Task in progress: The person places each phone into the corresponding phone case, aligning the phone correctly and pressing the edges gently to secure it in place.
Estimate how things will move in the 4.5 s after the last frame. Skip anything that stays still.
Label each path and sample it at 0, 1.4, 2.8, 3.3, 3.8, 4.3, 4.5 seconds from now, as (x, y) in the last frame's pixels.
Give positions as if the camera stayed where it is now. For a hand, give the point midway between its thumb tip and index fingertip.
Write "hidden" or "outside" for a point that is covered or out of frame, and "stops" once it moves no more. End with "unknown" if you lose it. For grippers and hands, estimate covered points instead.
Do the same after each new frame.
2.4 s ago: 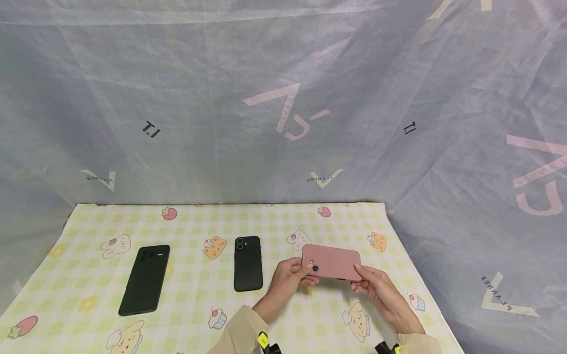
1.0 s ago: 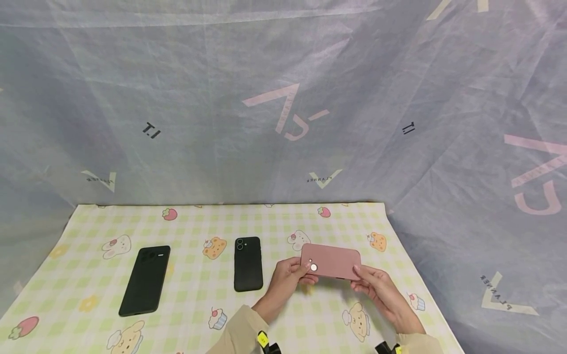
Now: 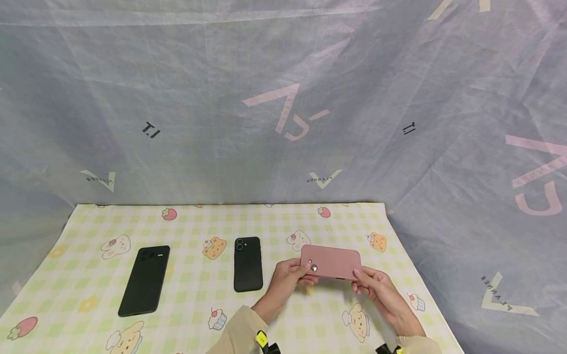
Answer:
phone in pink case: (330, 263) (331, 265) (337, 286) (334, 274) stops
left hand: (315, 264) (314, 265) (321, 270) (328, 280) (322, 274) stops
right hand: (353, 272) (351, 276) (338, 283) (338, 274) (338, 287) (337, 286) (337, 282)

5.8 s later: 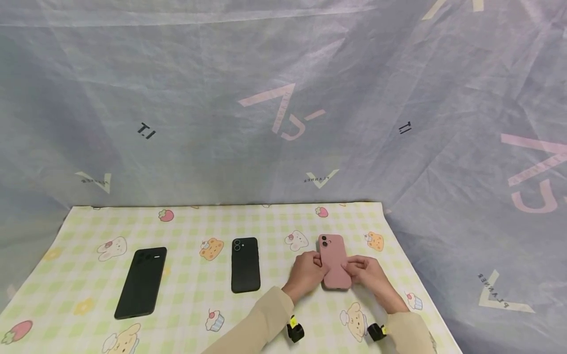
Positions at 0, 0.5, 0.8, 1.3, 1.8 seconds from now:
left hand: (328, 268) (328, 264) (325, 260) (325, 266) (304, 274)

